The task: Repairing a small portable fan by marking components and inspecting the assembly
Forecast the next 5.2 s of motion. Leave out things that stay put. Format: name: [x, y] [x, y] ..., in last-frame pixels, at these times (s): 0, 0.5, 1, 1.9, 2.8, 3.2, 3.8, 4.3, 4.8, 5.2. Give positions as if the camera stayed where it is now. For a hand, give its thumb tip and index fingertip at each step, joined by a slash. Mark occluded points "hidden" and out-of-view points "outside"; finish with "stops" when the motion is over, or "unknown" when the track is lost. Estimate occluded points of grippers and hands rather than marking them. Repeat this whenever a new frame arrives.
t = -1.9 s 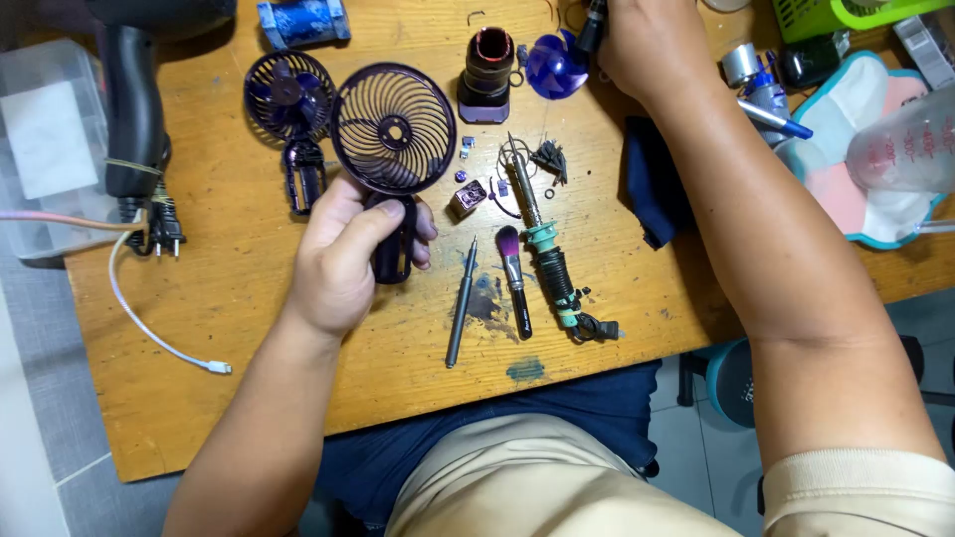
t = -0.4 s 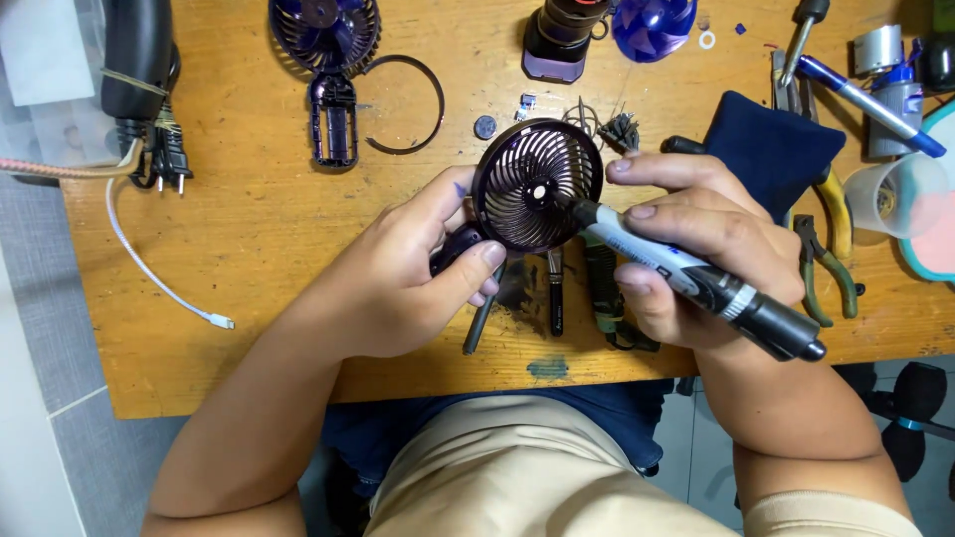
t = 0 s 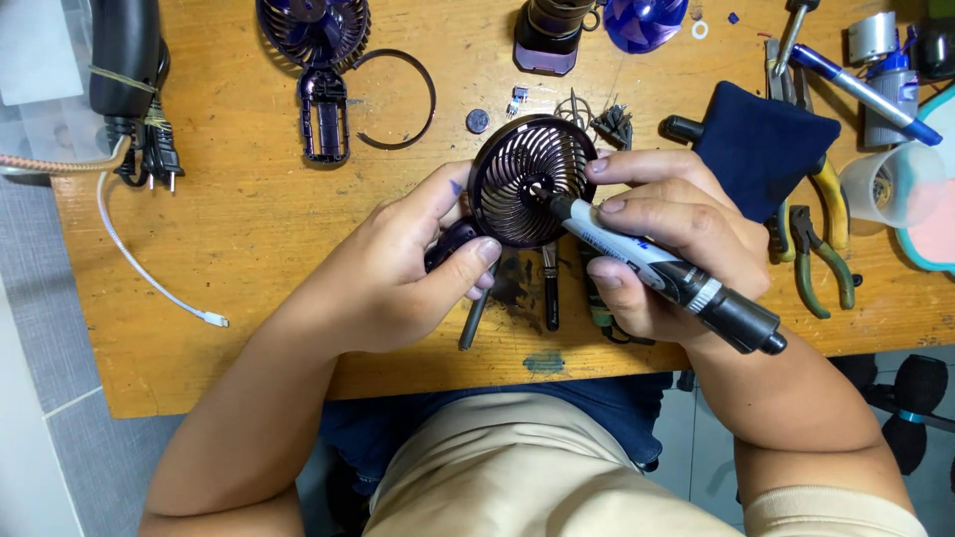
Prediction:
black and grey marker pen: [666, 270] [655, 268] [678, 268] [680, 275] [685, 277] [678, 285] [671, 278] [679, 270] [683, 270] [693, 269]
right hand: [604, 265]/[608, 217] [592, 256]/[598, 209] [610, 246]/[613, 217] [610, 255]/[611, 221] [616, 254]/[619, 216] [609, 267]/[610, 227] [603, 267]/[607, 219] [605, 262]/[610, 212] [608, 261]/[608, 212] [616, 258]/[619, 209]

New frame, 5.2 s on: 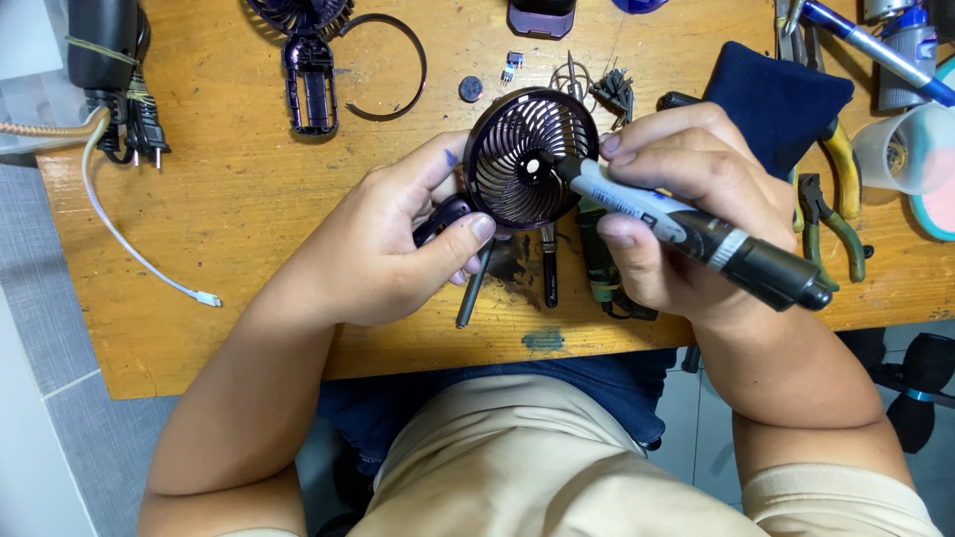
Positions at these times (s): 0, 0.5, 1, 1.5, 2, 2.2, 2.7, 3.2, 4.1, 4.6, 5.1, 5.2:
dark purple fan housing with grille and handle: [515, 175] [513, 174] [515, 176] [513, 176] [515, 177] [517, 177] [517, 180] [519, 222] [475, 140] [496, 188] [495, 199] [495, 201]
black and grey marker pen: [692, 231] [674, 242] [682, 244] [688, 245] [693, 241] [699, 232] [760, 167] [698, 158] [663, 204] [719, 247] [676, 253] [674, 254]
left hand: [484, 222]/[507, 156] [485, 224]/[505, 159] [483, 224]/[506, 158] [483, 223]/[506, 156] [482, 225]/[507, 161] [483, 226]/[509, 165] [483, 228]/[509, 160] [466, 249]/[531, 177] [424, 163]/[462, 90] [470, 182]/[504, 142] [475, 188]/[506, 152] [476, 190]/[506, 152]
right hand: [611, 222]/[615, 171] [595, 234]/[599, 184] [605, 235]/[608, 187] [606, 233]/[610, 187] [608, 227]/[614, 187] [616, 219]/[624, 173] [713, 179]/[743, 105] [620, 151]/[642, 89] [602, 190]/[644, 170] [627, 231]/[629, 178] [589, 243]/[600, 181] [587, 247]/[597, 184]

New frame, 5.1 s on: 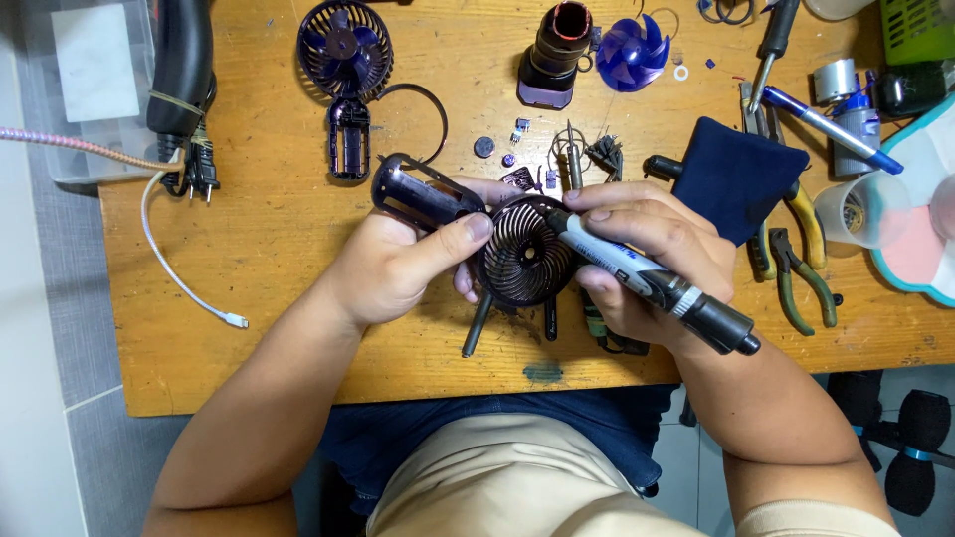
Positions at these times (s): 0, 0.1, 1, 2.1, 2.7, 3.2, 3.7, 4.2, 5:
dark purple fan housing with grille and handle: [501, 237] [502, 239] [503, 242] [504, 251] [504, 252] [511, 258] [505, 255] [502, 247] [487, 231]
black and grey marker pen: [651, 282] [649, 282] [679, 269] [654, 281] [648, 296] [676, 269] [652, 298] [665, 288] [687, 281]
left hand: [485, 226]/[512, 199] [486, 229]/[512, 198] [486, 239]/[511, 206] [492, 245]/[520, 213] [493, 247]/[525, 217] [503, 260]/[531, 229] [495, 247]/[526, 221] [489, 240]/[515, 210] [471, 225]/[498, 195]
right hand: [580, 272]/[589, 223] [579, 275]/[587, 225] [604, 257]/[608, 218] [586, 281]/[581, 232] [574, 298]/[576, 244] [596, 275]/[593, 233] [572, 304]/[582, 247] [591, 272]/[594, 227] [614, 256]/[617, 220]

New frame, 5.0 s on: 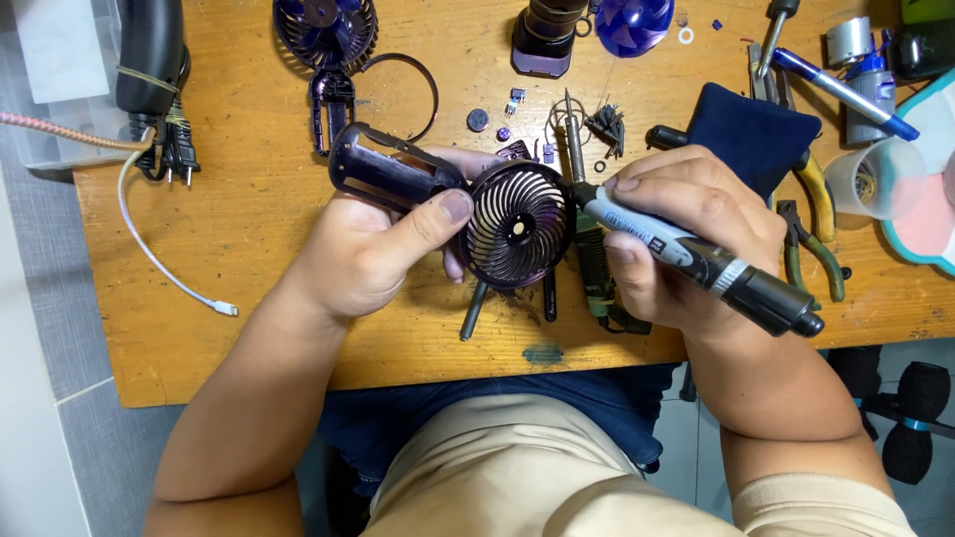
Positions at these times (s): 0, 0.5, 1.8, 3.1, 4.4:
dark purple fan housing with grille and handle: [482, 210] [479, 209] [478, 199] [476, 193] [458, 191]
left hand: [464, 204]/[492, 171] [459, 201]/[489, 167] [455, 199]/[479, 160] [456, 197]/[477, 153] [436, 188]/[468, 152]
right hand: [617, 234]/[620, 194] [599, 249]/[610, 198] [614, 233]/[625, 185] [611, 225]/[622, 186] [599, 246]/[609, 190]

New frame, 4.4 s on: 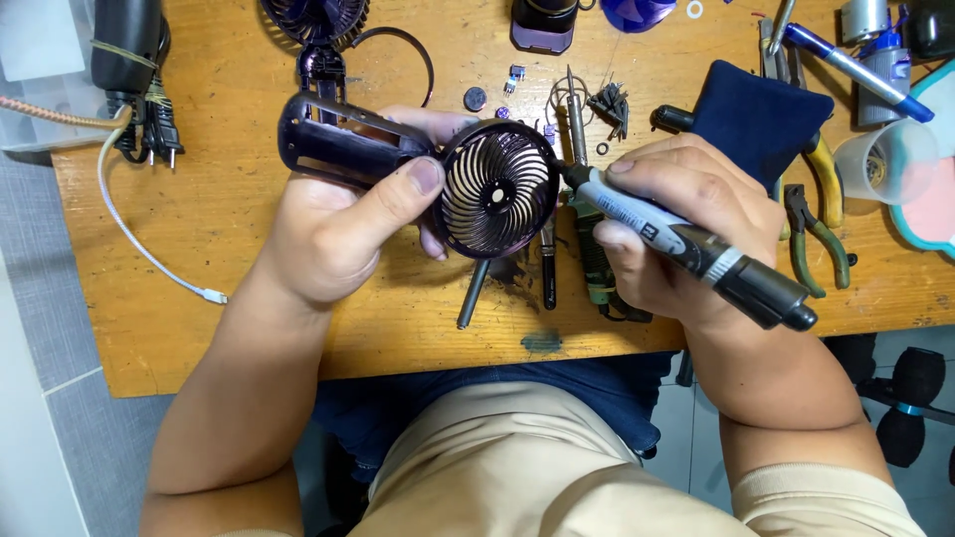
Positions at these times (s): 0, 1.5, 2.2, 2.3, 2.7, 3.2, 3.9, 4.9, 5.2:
dark purple fan housing with grille and handle: [455, 175] [452, 159] [466, 168] [455, 161] [452, 154] [464, 163] [460, 158] [472, 159] [459, 150]
black and grey marker pen: [688, 246] [687, 244] [663, 246] [673, 237] [681, 248] [668, 248] [661, 252] [651, 254] [667, 245]
left hand: [431, 171]/[465, 133] [434, 161]/[456, 110] [452, 180]/[465, 125] [440, 170]/[454, 116] [433, 156]/[457, 108] [454, 174]/[465, 115] [450, 171]/[462, 112] [461, 174]/[470, 114] [441, 153]/[461, 105]
right hand: [605, 233]/[615, 173] [599, 234]/[602, 198] [571, 236]/[579, 212] [585, 223]/[592, 186] [594, 236]/[596, 196] [578, 238]/[584, 202] [577, 242]/[578, 202] [562, 251]/[570, 215] [584, 235]/[588, 195]

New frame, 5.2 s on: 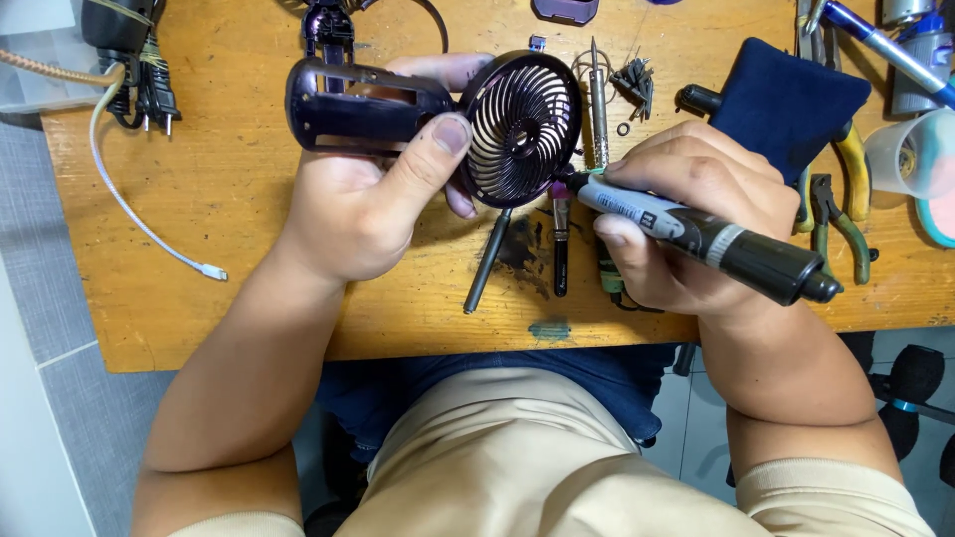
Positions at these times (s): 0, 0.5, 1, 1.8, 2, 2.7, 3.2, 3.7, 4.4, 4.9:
dark purple fan housing with grille and handle: [476, 124] [481, 119] [473, 117] [464, 104] [473, 111] [494, 126] [485, 116] [498, 115] [494, 113] [484, 104]
black and grey marker pen: [697, 234] [681, 244] [684, 236] [665, 262] [670, 260] [676, 245] [686, 243] [673, 256] [669, 254] [718, 223]
left hand: [457, 126]/[479, 75] [465, 122]/[481, 70] [454, 115]/[479, 67] [447, 104]/[471, 54] [457, 108]/[478, 62] [480, 129]/[499, 80] [470, 118]/[489, 65] [421, 93]/[485, 61] [419, 95]/[488, 65] [394, 77]/[473, 56]
right hand: [607, 221]/[612, 177] [586, 232]/[593, 199] [592, 236]/[587, 191] [580, 255]/[582, 200] [576, 251]/[580, 206] [576, 245]/[581, 205] [593, 244]/[590, 191] [582, 253]/[577, 200] [573, 248]/[576, 196] [615, 202]/[618, 172]

